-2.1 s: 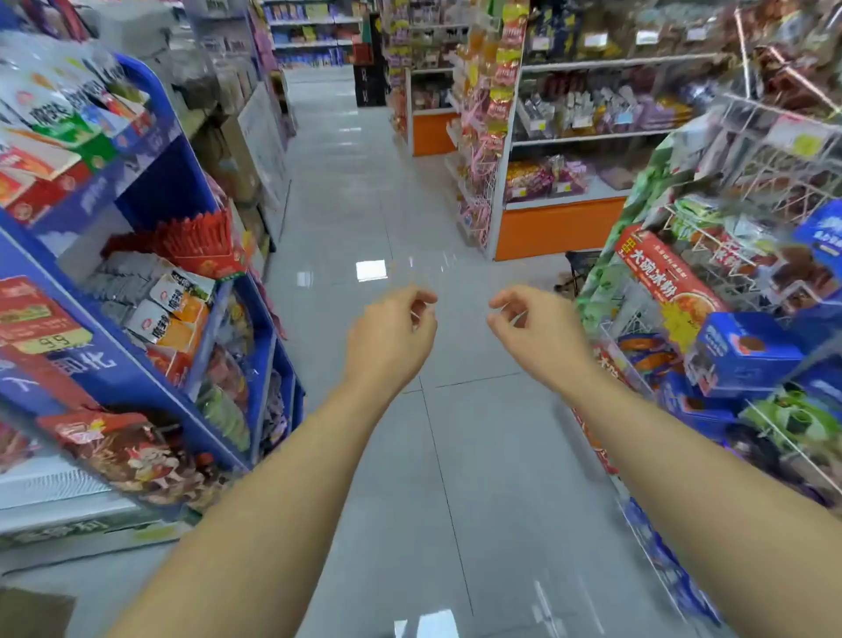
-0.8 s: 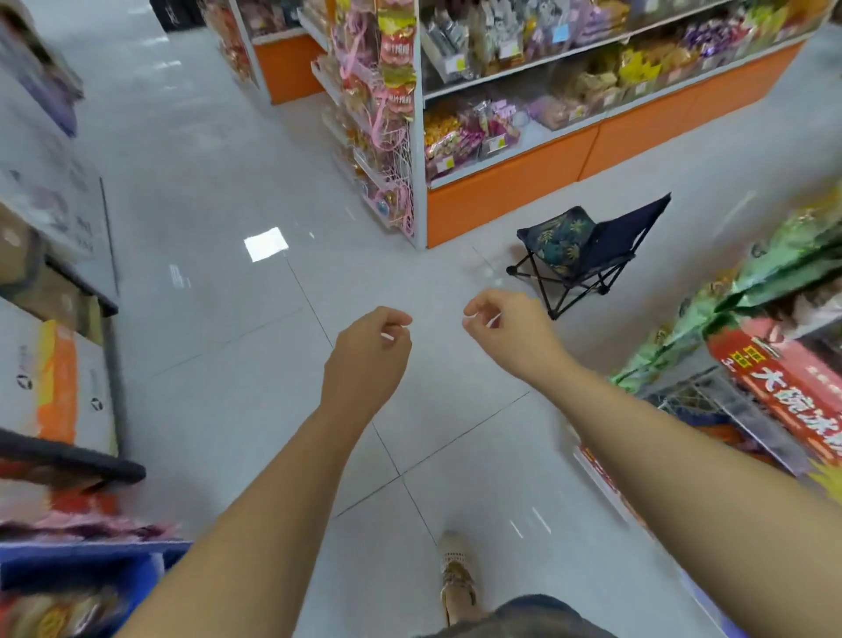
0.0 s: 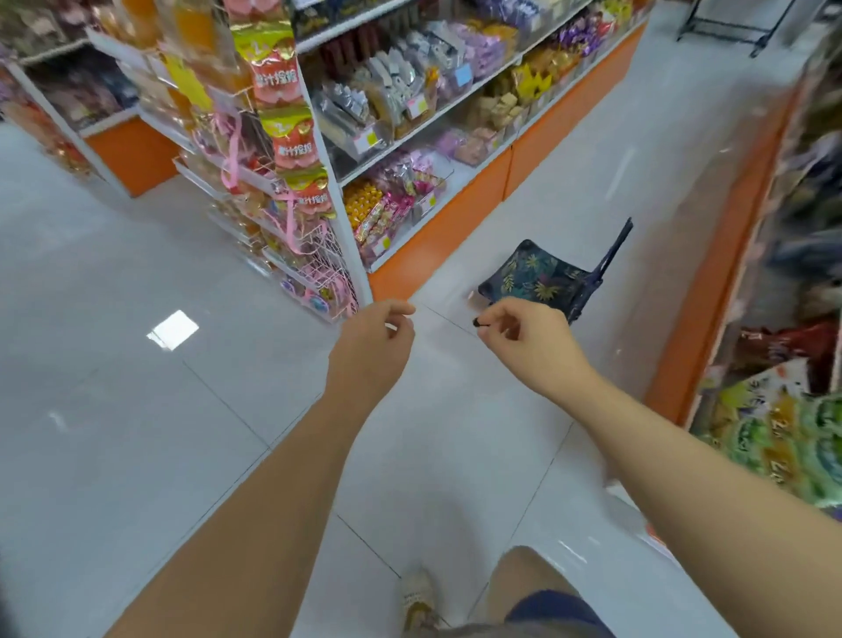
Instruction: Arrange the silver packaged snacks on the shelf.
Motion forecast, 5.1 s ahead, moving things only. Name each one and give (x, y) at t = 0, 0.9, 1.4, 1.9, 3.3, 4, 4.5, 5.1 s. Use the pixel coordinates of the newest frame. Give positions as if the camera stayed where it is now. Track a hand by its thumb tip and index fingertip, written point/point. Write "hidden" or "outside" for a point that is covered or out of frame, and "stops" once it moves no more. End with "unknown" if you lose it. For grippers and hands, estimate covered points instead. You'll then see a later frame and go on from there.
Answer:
left hand: (404, 313)/(413, 307) (471, 91)/(476, 88) (432, 48)/(435, 50) (399, 51)/(403, 50) (417, 184)/(416, 177) (435, 161)/(430, 156) (419, 135)/(415, 125) (394, 74)/(392, 65)
right hand: (482, 323)/(480, 325) (515, 91)/(510, 94) (462, 41)/(458, 42) (412, 36)/(410, 40) (424, 174)/(420, 178) (439, 155)/(435, 153) (435, 116)/(430, 114) (400, 71)/(388, 56)

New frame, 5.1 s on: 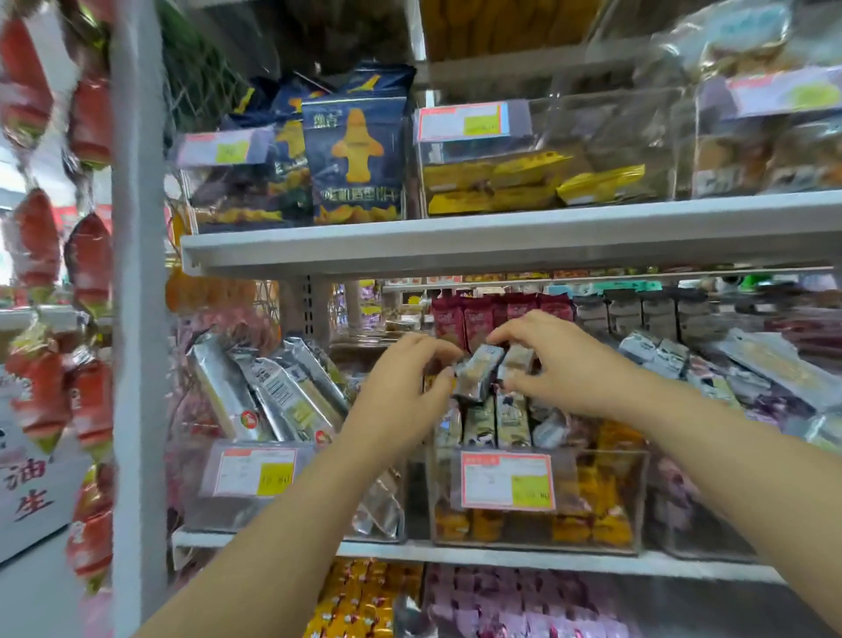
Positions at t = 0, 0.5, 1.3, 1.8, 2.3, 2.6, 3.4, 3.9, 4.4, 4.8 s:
small silver snack packet: (478, 372) (464, 383) (374, 315) (352, 320) hidden hidden hidden hidden hidden hidden
small silver snack packet: (516, 362) (492, 364) (417, 325) (403, 327) hidden hidden hidden hidden hidden hidden
silver wafer packet: (555, 388) (555, 388) (555, 388) (555, 388) (555, 388) (555, 388) (537, 380) (533, 387) (542, 342) (532, 305)
bunch of silver cartoon snack packets: hidden hidden hidden hidden hidden (476, 366) (496, 366) (498, 363) (504, 322) (482, 298)
left hand: (453, 367)/(464, 349) (479, 396)/(475, 358) (361, 321)/(382, 290) (343, 325)/(345, 330) (355, 338)/(362, 316) (427, 345)/(438, 325) (498, 365)/(498, 341) (512, 358)/(511, 357) (514, 355)/(504, 285) (490, 335)/(461, 240)
right hand: (499, 375)/(479, 336) (472, 384)/(454, 361) (396, 339)/(388, 306) (397, 339)/(399, 326) (410, 335)/(404, 313) (481, 339)/(467, 322) (516, 378)/(508, 326) (512, 380)/(502, 335) (520, 347)/(514, 282) (503, 319)/(504, 264)

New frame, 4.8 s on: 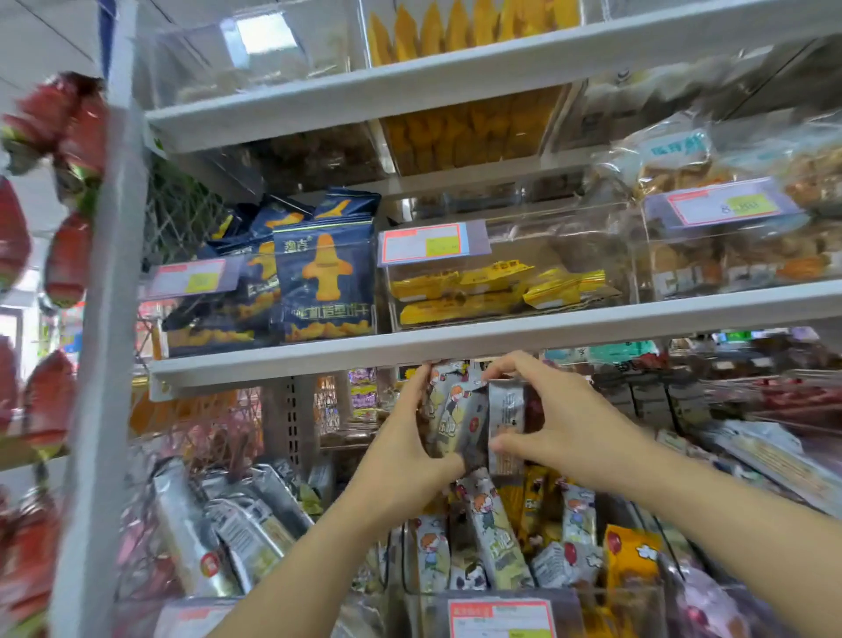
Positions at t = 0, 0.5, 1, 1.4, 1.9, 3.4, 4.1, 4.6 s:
silver wafer packet: (505, 428) (376, 423) (350, 463) (359, 478) (362, 484) (362, 484) hidden hidden
bunch of silver cartoon snack packets: (455, 414) (309, 412) (321, 418) (333, 462) (322, 470) (322, 470) hidden hidden
bunch of silver cartoon snack packets: hidden hidden hidden hidden hidden (466, 563) (463, 537) (462, 535)
bunch of silver cartoon snack packets: (495, 530) (495, 530) (495, 530) (495, 530) (495, 530) (495, 530) (511, 539) (510, 533)
left hand: (469, 451)/(431, 349) (329, 455)/(302, 353) (304, 440)/(316, 376) (306, 458)/(325, 415) (301, 449)/(325, 430) (502, 513)/(475, 493) (471, 561)/(483, 476) (464, 559)/(490, 464)
right hand: (479, 437)/(474, 378) (362, 449)/(352, 400) (345, 440)/(353, 407) (374, 460)/(388, 436) (376, 461)/(388, 449) (521, 513)/(495, 470) (514, 534)/(489, 499) (506, 533)/(475, 491)

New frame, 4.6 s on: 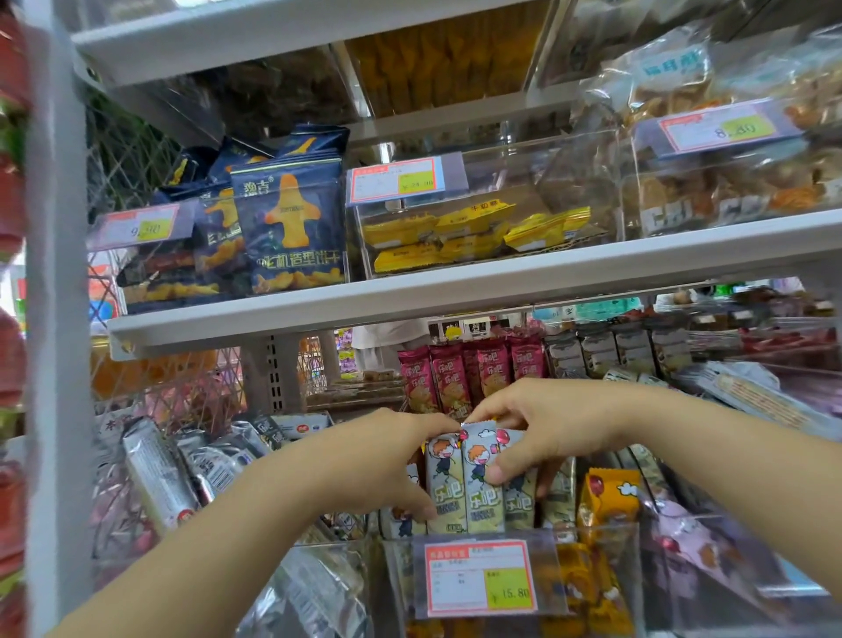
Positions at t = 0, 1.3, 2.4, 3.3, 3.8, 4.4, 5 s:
bunch of silver cartoon snack packets: (445, 481) (358, 376) (315, 402) hidden hidden hidden hidden
bunch of silver cartoon snack packets: (491, 476) (437, 380) (351, 397) hidden hidden hidden hidden
silver cartoon snack packet: (560, 497) (560, 497) (560, 497) (560, 497) (558, 496) (416, 384) (367, 396)
left hand: (446, 503)/(472, 412) (350, 389)/(370, 330) (323, 412)/(324, 377) (358, 402)/(363, 375) (437, 442)/(439, 419) (347, 423)/(359, 407) (281, 442)/(295, 427)
right hand: (487, 477)/(457, 439) (422, 376)/(423, 335) (334, 399)/(342, 374) (408, 410)/(402, 393) (537, 477)/(515, 422) (420, 366)/(430, 345) (373, 389)/(384, 386)

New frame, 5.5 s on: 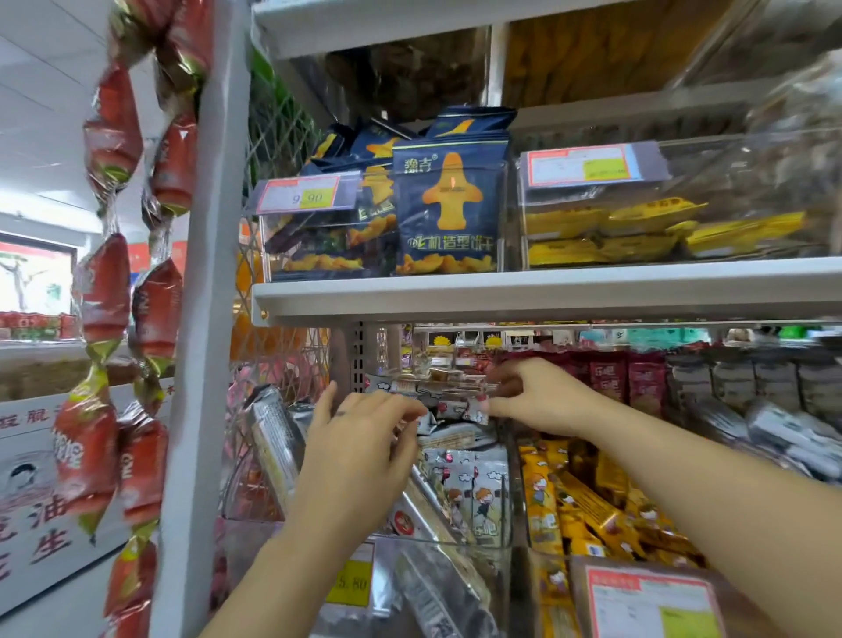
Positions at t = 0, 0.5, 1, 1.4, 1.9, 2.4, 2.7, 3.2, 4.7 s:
small silver snack packet: hidden hidden outside outside outside (841, 386) (736, 396) (466, 425) (442, 484)
small silver wafer packets: hidden hidden outside outside outside outside outside (733, 443) (487, 511)
bunch of long silver snack packs: (401, 513) (401, 513) (401, 513) (401, 513) (401, 513) (401, 513) (401, 513) (401, 513) (356, 503)
left hand: (413, 426)/(427, 413) (636, 397)/(649, 386) outside outside (830, 424)/(838, 383) (771, 417)/(781, 367) (683, 427)/(694, 373) (468, 424)/(452, 392) (348, 461)/(326, 415)
right hand: (472, 401)/(481, 376) (712, 410)/(700, 400) outside outside outside outside outside/(833, 346) (552, 417)/(527, 357) (422, 439)/(421, 419)

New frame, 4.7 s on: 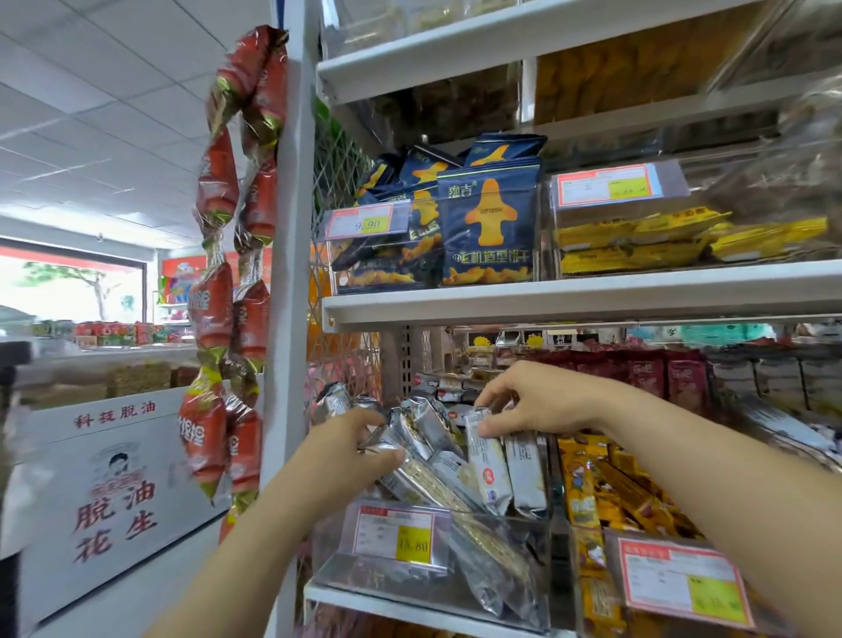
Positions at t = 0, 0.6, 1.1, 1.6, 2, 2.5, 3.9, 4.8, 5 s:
small silver snack packet: (488, 463) (474, 489) (474, 489) (474, 489) hidden hidden hidden hidden hidden
small silver wafer packets: (525, 471) (499, 495) (499, 495) (499, 495) hidden hidden hidden hidden hidden
bunch of long silver snack packs: (414, 480) (386, 455) (388, 441) (393, 438) (406, 461) (391, 425) (400, 435) (404, 445) (428, 477)
long silver snack pack: hidden hidden hidden hidden (487, 508) (501, 557) (509, 554) stops
left hand: (407, 445)/(386, 407) (389, 456)/(337, 406) (404, 462)/(346, 390) (399, 439)/(379, 380) (413, 430)/(387, 383) (394, 365)/(373, 324) (404, 405)/(372, 382) (401, 414)/(394, 352) (427, 405)/(440, 372)
right hand: (470, 427)/(467, 411) (393, 467)/(403, 377) (395, 477)/(408, 373) (386, 451)/(400, 377) (450, 457)/(474, 440) (466, 491)/(475, 479) (411, 472)/(425, 406) (415, 458)/(436, 428) (463, 442)/(475, 423)

